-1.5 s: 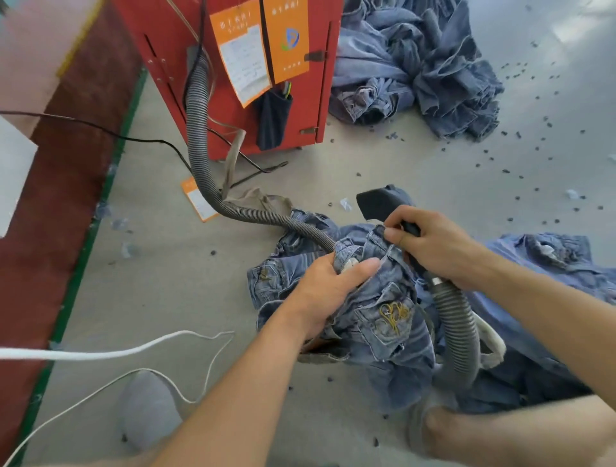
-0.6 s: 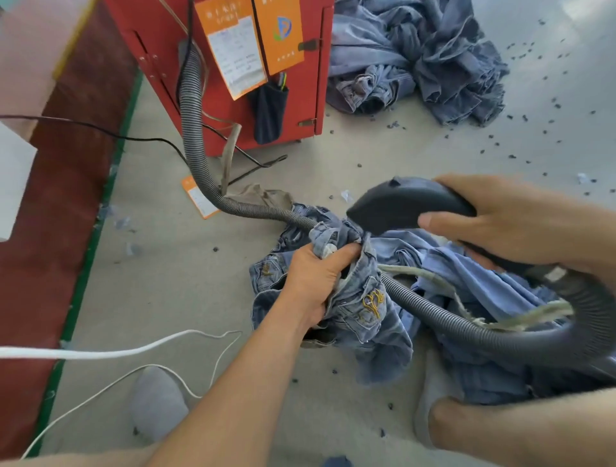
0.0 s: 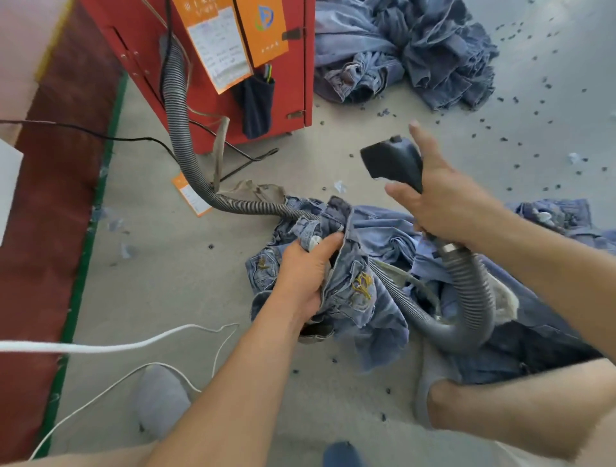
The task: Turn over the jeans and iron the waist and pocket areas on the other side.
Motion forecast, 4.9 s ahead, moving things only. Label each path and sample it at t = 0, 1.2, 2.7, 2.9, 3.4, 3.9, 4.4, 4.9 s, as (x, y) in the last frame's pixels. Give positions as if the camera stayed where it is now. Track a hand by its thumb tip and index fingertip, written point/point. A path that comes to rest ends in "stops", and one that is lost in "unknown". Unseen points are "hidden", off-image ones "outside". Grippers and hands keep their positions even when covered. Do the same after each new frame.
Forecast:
blue jeans with camouflage pocket flaps: (351, 284) (360, 256) (336, 276) (340, 271) (324, 264) (323, 269) (319, 266) (318, 273)
black steam iron head with ribbed hose: (399, 166) (419, 173) (354, 208) (350, 180) (391, 171) (335, 168) (356, 142) (386, 232)
left hand: (344, 237)/(341, 233) (341, 250)/(341, 249) (293, 242)/(309, 219) (298, 238)/(315, 217) (266, 219)/(282, 201) (268, 198)/(300, 198) (281, 247)/(305, 233) (290, 252)/(310, 249)
right hand: (387, 181)/(399, 135) (407, 179)/(409, 184) (368, 231)/(367, 203) (367, 205)/(366, 175) (389, 197)/(388, 141) (316, 196)/(324, 198) (326, 174)/(344, 172) (397, 251)/(403, 243)

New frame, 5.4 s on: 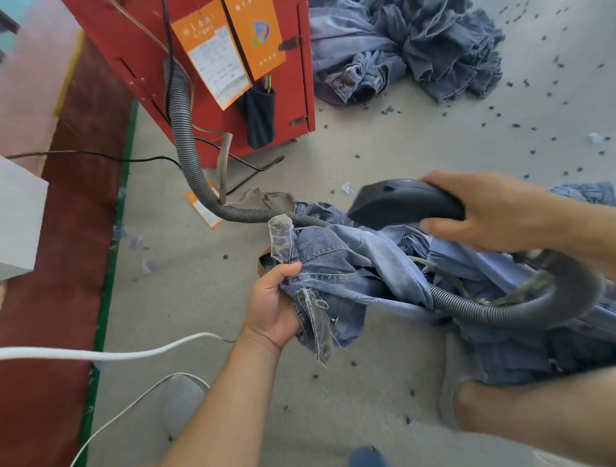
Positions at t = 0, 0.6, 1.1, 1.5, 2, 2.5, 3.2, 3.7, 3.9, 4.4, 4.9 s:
blue jeans with camouflage pocket flaps: (337, 274) (346, 286) (340, 290) (337, 275) (333, 269) (345, 262) (336, 293) (334, 287) (340, 279) (340, 284) (340, 276)
black steam iron head with ribbed hose: (404, 202) (368, 242) (349, 241) (390, 186) (370, 213) (394, 158) (401, 160) (387, 181) (380, 236) (359, 242) (362, 200)
left hand: (307, 265)/(323, 252) (314, 272)/(334, 247) (311, 281)/(336, 253) (291, 243)/(295, 242) (278, 240)/(296, 222) (290, 252)/(307, 233) (325, 306)/(310, 297) (289, 273)/(294, 265) (303, 263)/(312, 247) (304, 263)/(312, 243) (306, 267)/(317, 250)
right hand: (422, 224)/(411, 205) (391, 258)/(375, 240) (371, 256)/(356, 231) (404, 213)/(403, 191) (391, 238)/(378, 212) (397, 179)/(405, 159) (398, 187)/(385, 179) (394, 203)/(366, 172) (400, 253)/(389, 235) (379, 253)/(377, 249) (373, 217)/(377, 211)

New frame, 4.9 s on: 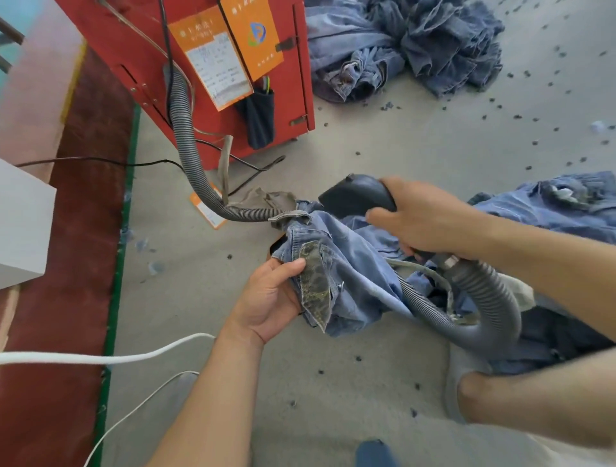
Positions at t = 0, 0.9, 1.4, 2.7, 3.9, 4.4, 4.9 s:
blue jeans with camouflage pocket flaps: (342, 272) (335, 294) (349, 294) (339, 297) (342, 293) (346, 284) (348, 284)
black steam iron head with ribbed hose: (361, 196) (379, 180) (402, 214) (375, 265) (353, 264) (365, 226) (384, 206)
left hand: (308, 263)/(318, 247) (316, 332)/(311, 322) (314, 279)/(328, 263) (300, 258)/(319, 251) (304, 257)/(309, 249) (312, 259)/(324, 241) (308, 264)/(321, 251)
right hand: (372, 212)/(376, 207) (391, 195)/(393, 188) (426, 231)/(406, 217) (403, 276)/(365, 257) (383, 274)/(341, 250) (398, 242)/(363, 223) (409, 226)/(384, 205)

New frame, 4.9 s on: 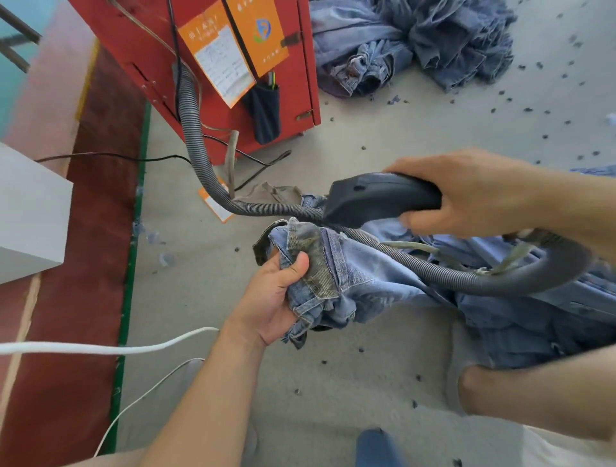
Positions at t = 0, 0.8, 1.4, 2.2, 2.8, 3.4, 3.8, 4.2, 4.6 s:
blue jeans with camouflage pocket flaps: (346, 274) (356, 289) (351, 283) (360, 289) (356, 284) (357, 292) (354, 287) stops
black steam iron head with ribbed hose: (380, 198) (366, 201) (382, 222) (388, 223) (387, 201) (363, 223) (358, 228) stops
left hand: (309, 255)/(322, 243) (320, 285)/(336, 271) (306, 240)/(325, 241) (318, 249)/(342, 253) (312, 250)/(340, 257) (316, 255)/(344, 261) (304, 252)/(338, 258) (305, 248)/(343, 253) (307, 250)/(350, 254)
right hand: (404, 218)/(380, 198) (389, 217)/(371, 203) (406, 239)/(388, 225) (412, 235)/(396, 228) (405, 219)/(402, 214) (383, 236)/(377, 230) (378, 244)/(375, 235) (370, 247)/(376, 240) (372, 247)/(376, 241)

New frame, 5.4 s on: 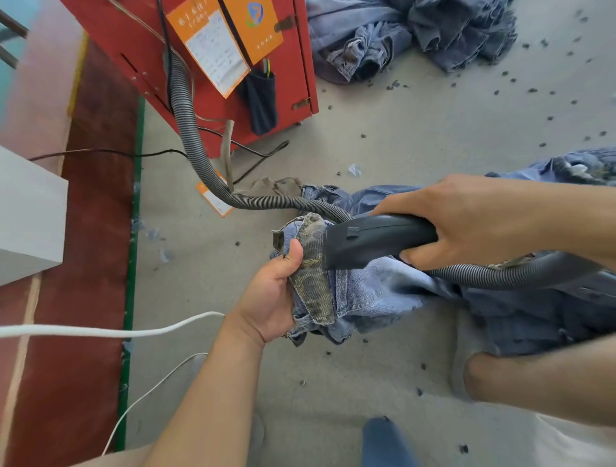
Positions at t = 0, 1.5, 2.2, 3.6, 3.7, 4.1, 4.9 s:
blue jeans with camouflage pocket flaps: (354, 287) (360, 289) (339, 282) (344, 278) (343, 278) (352, 280) (352, 285)
black steam iron head with ribbed hose: (377, 239) (365, 202) (385, 241) (380, 209) (379, 211) (362, 220) (355, 232)
left hand: (303, 241)/(335, 244) (315, 254)/(340, 260) (306, 268)/(314, 246) (290, 235)/(314, 247) (292, 236)/(316, 241) (304, 236)/(336, 241) (300, 237)/(340, 246)
right hand: (403, 253)/(375, 235) (391, 215)/(381, 207) (412, 252)/(383, 240) (403, 228)/(382, 210) (401, 229)/(381, 210) (386, 234)/(361, 213) (376, 244)/(358, 224)

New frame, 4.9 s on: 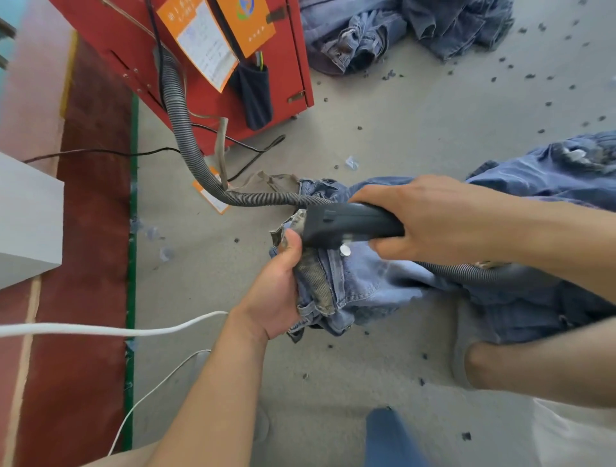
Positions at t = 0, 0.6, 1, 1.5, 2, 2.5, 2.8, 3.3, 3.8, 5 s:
blue jeans with camouflage pocket flaps: (351, 277) (357, 275) (350, 273) (343, 268) (347, 250) (338, 250) (334, 252) (336, 257) (338, 257) (324, 250)
black steam iron head with ribbed hose: (352, 223) (378, 187) (377, 161) (380, 147) (387, 171) (382, 168) (375, 213) (375, 200) (380, 191) (355, 168)
left hand: (298, 230)/(338, 239) (306, 239)/(344, 246) (294, 252)/(327, 255) (277, 229)/(321, 234) (334, 237)/(346, 223) (304, 227)/(331, 223) (305, 232)/(329, 224) (324, 243)/(349, 228) (340, 253)/(363, 241) (283, 227)/(296, 212)
right hand: (374, 235)/(354, 215) (400, 204)/(388, 193) (394, 180)/(389, 171) (386, 170)/(385, 137) (375, 195)/(384, 203) (399, 192)/(370, 137) (391, 225)/(398, 220) (387, 213)/(396, 214) (393, 206)/(405, 209) (376, 198)/(336, 178)

